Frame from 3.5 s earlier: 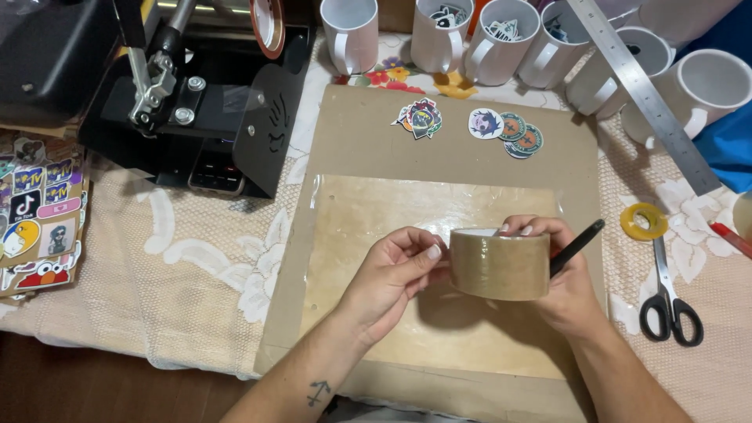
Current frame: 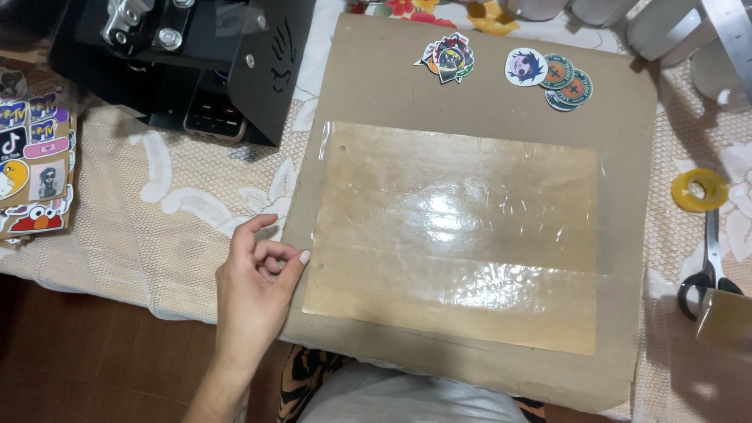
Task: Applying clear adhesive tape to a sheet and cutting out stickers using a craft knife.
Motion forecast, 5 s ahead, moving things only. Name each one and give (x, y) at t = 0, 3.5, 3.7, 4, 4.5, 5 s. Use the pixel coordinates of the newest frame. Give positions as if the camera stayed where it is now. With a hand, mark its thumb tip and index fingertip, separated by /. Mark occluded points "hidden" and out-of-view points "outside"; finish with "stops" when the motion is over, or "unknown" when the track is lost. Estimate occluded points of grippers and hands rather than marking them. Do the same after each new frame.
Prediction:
left hand: (305, 256)/(279, 221) (316, 265)/(288, 229) (307, 262)/(294, 229) (376, 326)/(339, 242) (476, 383)/(497, 284) (567, 394)/(605, 317)

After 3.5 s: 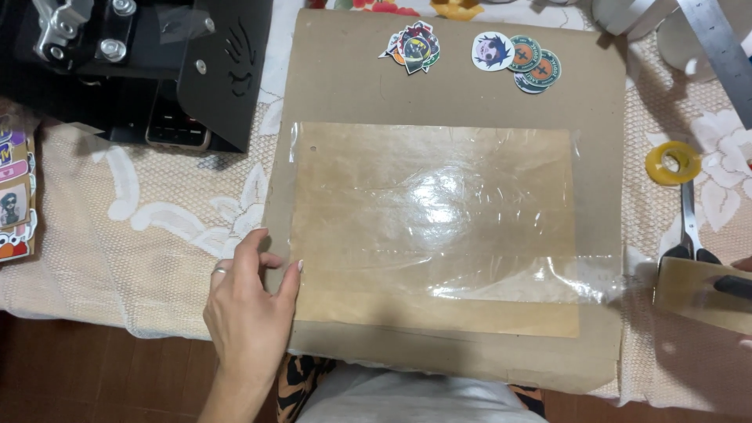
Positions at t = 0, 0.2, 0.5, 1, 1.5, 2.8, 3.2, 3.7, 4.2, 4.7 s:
thin roll of wide clear packing tape: hidden hidden hidden (715, 305) (720, 304) (680, 298) (680, 298) (680, 301) outside (651, 309)
black craft knife: hidden hidden hidden outside outside (586, 288) (583, 308) outside outside outside
left hand: (297, 268)/(264, 234) (287, 266)/(270, 234) (364, 324)/(318, 243) (464, 373)/(479, 272) (554, 376)/(588, 296) (557, 374)/(586, 303) (557, 375)/(579, 307) (555, 378)/(592, 299) (567, 386)/(603, 302) (500, 214)/(554, 233)

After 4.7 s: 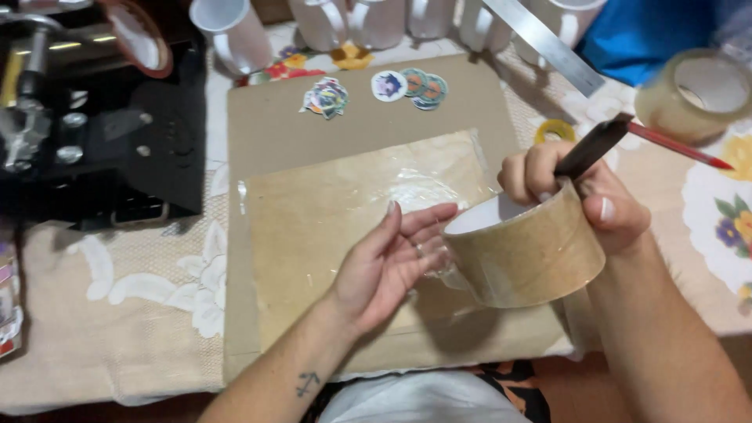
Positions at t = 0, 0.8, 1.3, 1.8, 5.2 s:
thin roll of wide clear packing tape: (524, 244) (440, 250) (473, 321) (489, 294) (606, 280)
black craft knife: (591, 148) (481, 208) (526, 294) (539, 276) (605, 249)
left hand: (398, 202)/(451, 209) (350, 256)/(343, 244) (290, 307)/(286, 285) (274, 300)/(272, 294) (263, 341)/(236, 318)
right hand: (593, 211)/(556, 202) (465, 241)/(475, 242) (501, 321)/(516, 326) (514, 298)/(536, 306) (582, 291)/(621, 275)

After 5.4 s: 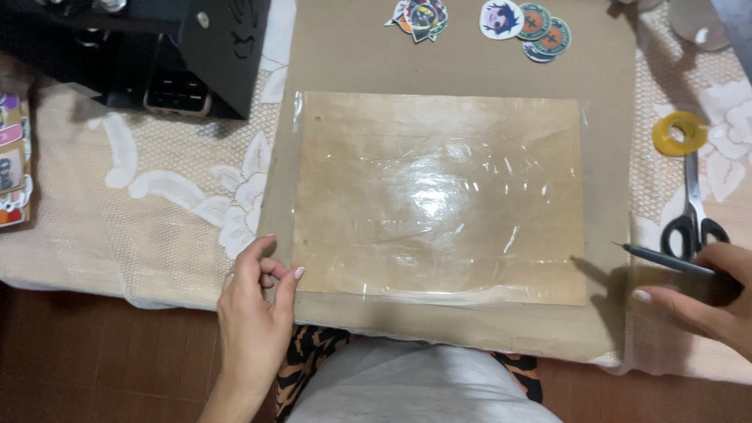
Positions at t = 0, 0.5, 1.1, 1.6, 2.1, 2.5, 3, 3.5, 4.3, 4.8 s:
thin roll of wide clear packing tape: (673, 290) (677, 291) (669, 291) (718, 299) (718, 299) (718, 299) (718, 299) (713, 310) (670, 135) (701, 124)
black craft knife: (674, 263) (656, 262) (656, 255) (743, 276) (599, 295) (598, 286) outside outside (683, 145) (687, 150)
left hand: (297, 272)/(273, 242) (346, 323)/(349, 262) (496, 371)/(529, 289) (563, 364)/(599, 295) (563, 360)/(588, 293) (562, 361)/(586, 294) (563, 362)/(590, 299) (555, 363)/(598, 296) (501, 340)/(535, 273) (528, 275)/(522, 217)
right hand: (639, 300)/(695, 299) (638, 291)/(712, 288) (638, 284)/(704, 286) (718, 318)/outside (586, 357)/(613, 309) (580, 349)/(606, 300) outside (733, 310)/outside (638, 156)/(669, 156) (643, 155)/(672, 147)

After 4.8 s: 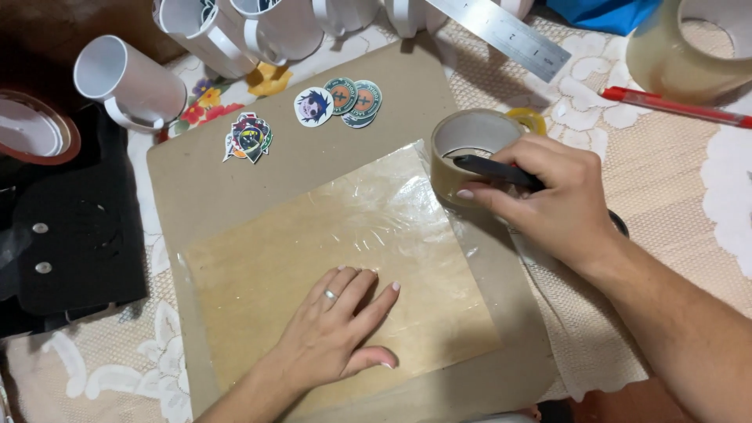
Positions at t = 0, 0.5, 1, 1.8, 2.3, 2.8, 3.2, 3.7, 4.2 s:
thin roll of wide clear packing tape: (478, 157) (467, 158) (472, 155) (331, 284) (274, 339) (277, 330) (294, 326) (265, 350) (236, 358)
black craft knife: (498, 172) (508, 169) (536, 157) (429, 298) (392, 359) (354, 391) (354, 404) (404, 385) (373, 336)
left hand: (391, 367)/(389, 291) (328, 387)/(317, 325) (263, 412)/(246, 363) (210, 350)/(233, 319) (239, 346)/(241, 308) (260, 337)/(247, 307) (277, 315)/(274, 297) (269, 391)/(239, 311) (233, 322)/(216, 290)
right hand: (463, 191)/(483, 175) (469, 179)/(490, 170) (500, 162)/(519, 162) (391, 319)/(408, 291) (358, 361)/(370, 326) (351, 348)/(351, 335) (353, 352)/(348, 344) (361, 358)/(363, 334) (341, 345)/(334, 318)

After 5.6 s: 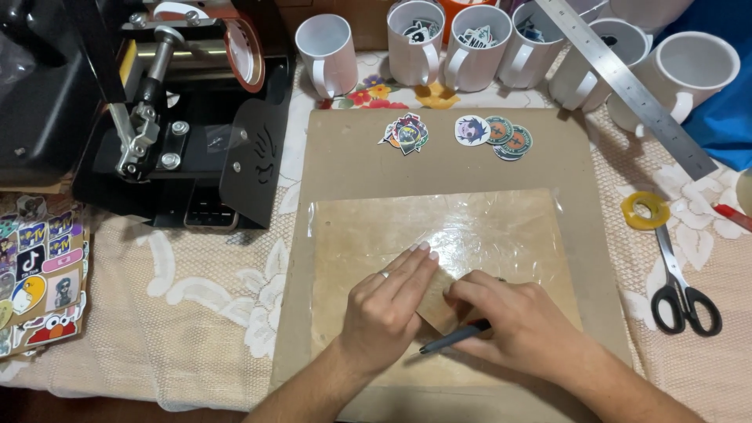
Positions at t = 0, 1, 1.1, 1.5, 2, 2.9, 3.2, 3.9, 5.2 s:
thin roll of wide clear packing tape: (437, 301) (434, 299) (435, 300) (436, 301) (437, 299) (436, 299) (436, 299) (470, 257) (466, 257)
black craft knife: (456, 337) (466, 359) (466, 354) (465, 350) (471, 348) (473, 345) (471, 345) (508, 325) (493, 315)
left hand: (394, 290)/(433, 255) (410, 284)/(425, 252) (408, 284)/(425, 252) (402, 285)/(424, 253) (400, 285)/(424, 252) (397, 288)/(423, 253) (397, 288)/(422, 255) (441, 290)/(440, 268) (440, 276)/(441, 269)
right hand: (441, 343)/(454, 302) (441, 353)/(467, 308) (440, 351)/(465, 300) (441, 350)/(471, 304) (443, 348)/(467, 294) (443, 348)/(469, 301) (443, 347)/(470, 304) (466, 308)/(474, 285) (455, 304)/(469, 290)

